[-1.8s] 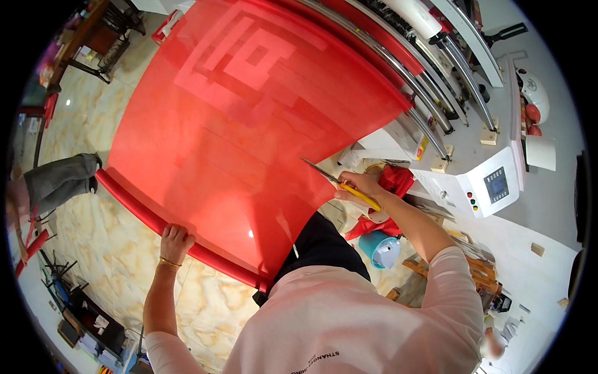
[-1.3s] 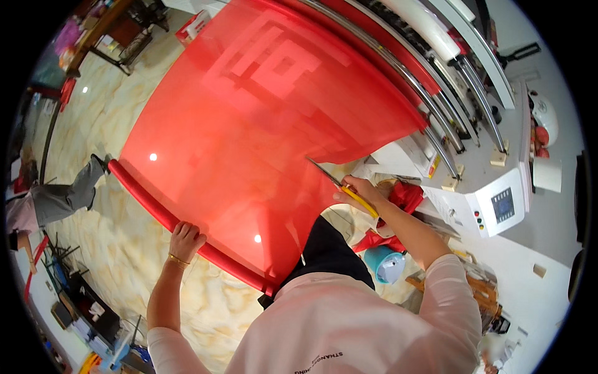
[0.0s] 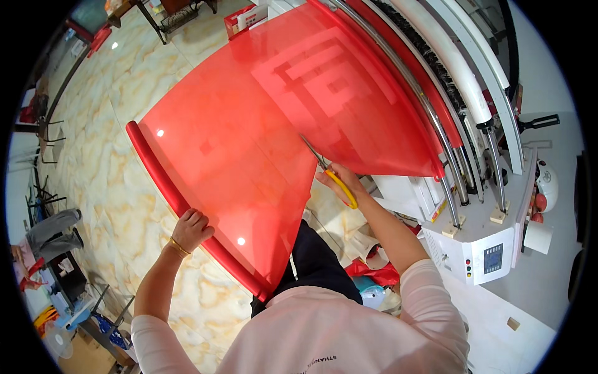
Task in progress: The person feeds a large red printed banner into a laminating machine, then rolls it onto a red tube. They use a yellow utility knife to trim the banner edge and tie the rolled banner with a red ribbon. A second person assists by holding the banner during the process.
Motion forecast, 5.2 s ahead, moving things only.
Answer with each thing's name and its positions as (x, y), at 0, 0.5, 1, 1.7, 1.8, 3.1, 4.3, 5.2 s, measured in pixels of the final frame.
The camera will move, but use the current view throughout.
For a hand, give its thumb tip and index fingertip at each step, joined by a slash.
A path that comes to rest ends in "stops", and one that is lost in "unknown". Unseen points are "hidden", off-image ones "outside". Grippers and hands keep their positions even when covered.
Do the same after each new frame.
yellow-handled scissors: (330, 171) (310, 143) (272, 100) (257, 147) (276, 158) hidden hidden hidden
red banner roll: (189, 215) (187, 214) (187, 213) (178, 231) (180, 229) (131, 294) (162, 348) (139, 355)
left hand: (206, 230)/(204, 232) (207, 231)/(204, 234) (209, 234)/(206, 235) (178, 248)/(178, 243) (177, 247)/(176, 241) (111, 288)/(115, 289) (175, 371)/(157, 353) outside
right hand: (315, 178)/(328, 178) (295, 148)/(307, 151) (254, 101)/(274, 110) (256, 149)/(267, 141) (280, 165)/(289, 159) (341, 219)/(341, 217) (151, 254)/(150, 250) (111, 269)/(115, 265)

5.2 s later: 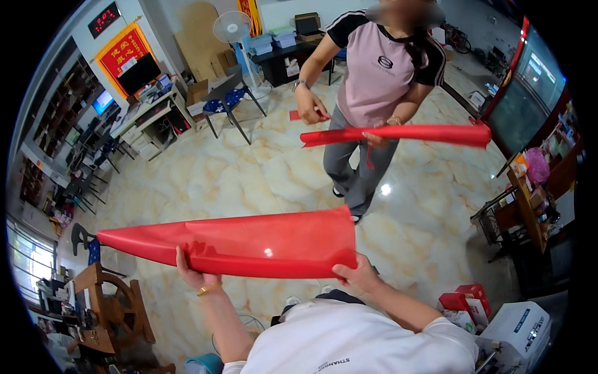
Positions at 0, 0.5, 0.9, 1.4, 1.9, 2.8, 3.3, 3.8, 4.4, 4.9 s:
red banner roll: (234, 248) (233, 234) (188, 259) (221, 296) (250, 314) (224, 317) (224, 318) (221, 315) (335, 288) (341, 224)
red banner roll: (397, 135) (397, 135) (397, 135) (397, 135) (397, 135) (397, 135) (397, 135) (397, 135) (397, 135) (368, 177)
red ribbon: (322, 119) (322, 119) (322, 119) (279, 224) (218, 314) (204, 373) outside outside (301, 324) (352, 251)
left hand: (175, 247)/(184, 237) (215, 234)/(221, 220) (223, 264)/(213, 250) (239, 321)/(232, 300) (261, 336)/(263, 320) (229, 330)/(237, 301) (229, 329)/(236, 304) (229, 327)/(229, 303) (333, 304)/(341, 278) (277, 192)/(272, 153)
right hand: (333, 267)/(333, 263) (367, 281)/(371, 269) (329, 222)/(322, 217) (316, 209)/(313, 217) (255, 281)/(241, 272) (240, 291)/(240, 292) (238, 295)/(234, 297) (258, 308)/(254, 301) (350, 303)/(320, 272) (355, 210)/(350, 210)

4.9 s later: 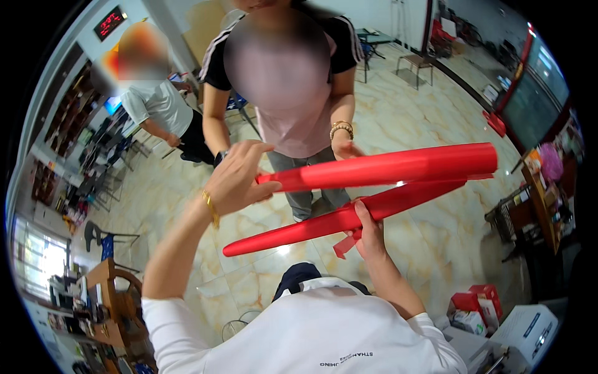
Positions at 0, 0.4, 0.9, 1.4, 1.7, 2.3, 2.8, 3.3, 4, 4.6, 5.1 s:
red banner roll: (346, 218) (357, 218) (385, 245) (371, 259) (368, 244) (372, 260) (368, 260) (361, 278) (347, 289) (346, 271) (356, 256)
red banner roll: (374, 169) (377, 186) (382, 270) (383, 271) (383, 239) (374, 244) (367, 249) (359, 266) (341, 279) (341, 261) (347, 243)
red ribbon: (346, 245) (353, 243) (389, 237) (383, 292) (383, 277) (375, 280) (382, 269) (358, 275) (347, 284) (350, 274) (341, 246)
left hand: (276, 185)/(271, 146) (330, 202)/(350, 208) (335, 269)/(364, 254) (350, 279)/(363, 268) (343, 263)/(360, 264) (350, 258)/(378, 267) (353, 263)/(367, 267) (352, 279)/(376, 286) (344, 288)/(368, 293) (346, 266)/(347, 269) (350, 277)/(358, 266)
right hand: (360, 203)/(354, 204) (382, 211)/(379, 203) (394, 245)/(386, 239) (412, 260)/(404, 252) (393, 275)/(396, 279) (366, 299)/(376, 297) (383, 270)/(380, 269) (386, 277)/(381, 270) (348, 275)/(329, 267) (358, 284)/(364, 287) (363, 274)/(374, 281)

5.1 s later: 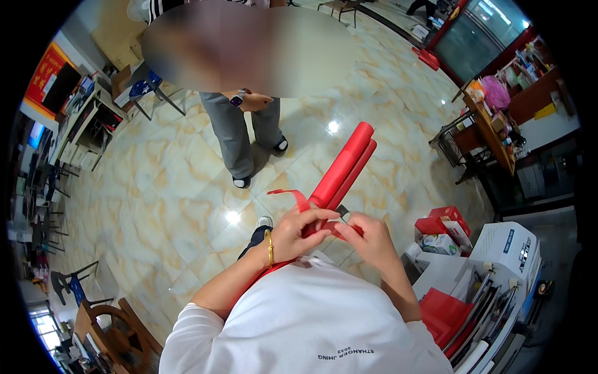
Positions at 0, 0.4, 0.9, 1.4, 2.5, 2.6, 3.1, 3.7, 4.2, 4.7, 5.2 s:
red banner roll: (325, 212) (326, 210) (311, 216) (303, 218) (299, 209) (303, 212) (309, 212) (305, 218) (301, 220) (299, 222) (293, 226)
red banner roll: (316, 202) (322, 201) (305, 204) (301, 212) (293, 203) (297, 205) (305, 207) (301, 213) (296, 215) (294, 217) (288, 224)
red ribbon: (306, 206) (312, 217) (319, 208) (322, 213) (328, 198) (329, 209) (341, 198) (288, 186) (286, 193) (290, 200) (287, 201)
left hand: (326, 236)/(330, 222) (323, 220)/(325, 235) (293, 191)/(300, 212) (311, 199)/(318, 214) (292, 207)/(294, 201) (282, 209)/(282, 214) (293, 197)/(300, 214) (309, 213)/(311, 213) (302, 205)/(305, 206) (298, 201)/(301, 207) (296, 208)/(285, 195)
right hand: (338, 230)/(352, 234) (300, 200)/(291, 207) (338, 224)/(342, 214) (335, 217)/(332, 219) (337, 194)/(333, 196) (343, 200)/(343, 202) (346, 197)/(340, 202) (296, 198)/(295, 202) (307, 216)/(303, 205) (306, 221)/(302, 214) (302, 217)/(297, 212)

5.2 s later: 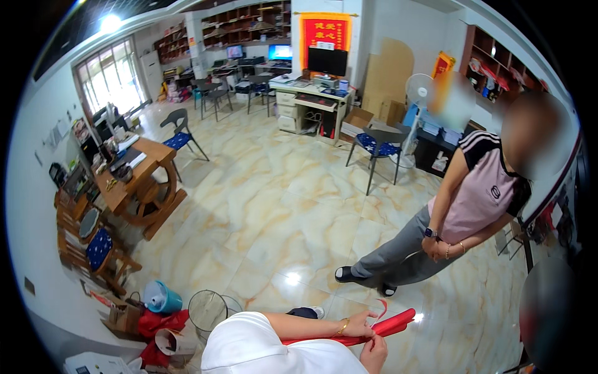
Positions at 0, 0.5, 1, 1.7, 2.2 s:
red banner roll: (355, 338) (351, 333) (345, 332) (424, 285) (426, 237)
red banner roll: (355, 333) (350, 329) (346, 328) (428, 279) (430, 232)
red ribbon: (376, 323) (368, 325) (371, 323) (436, 296) (447, 249)
left hand: (372, 331)/(375, 318) (362, 333)/(363, 332) (357, 324)/(356, 326) (375, 266)/(385, 257) (291, 279)/(296, 275)
right hand: (373, 339)/(373, 334) (370, 337)/(369, 336) (371, 338)/(372, 331) (452, 295)/(449, 292) (461, 255)/(458, 251)

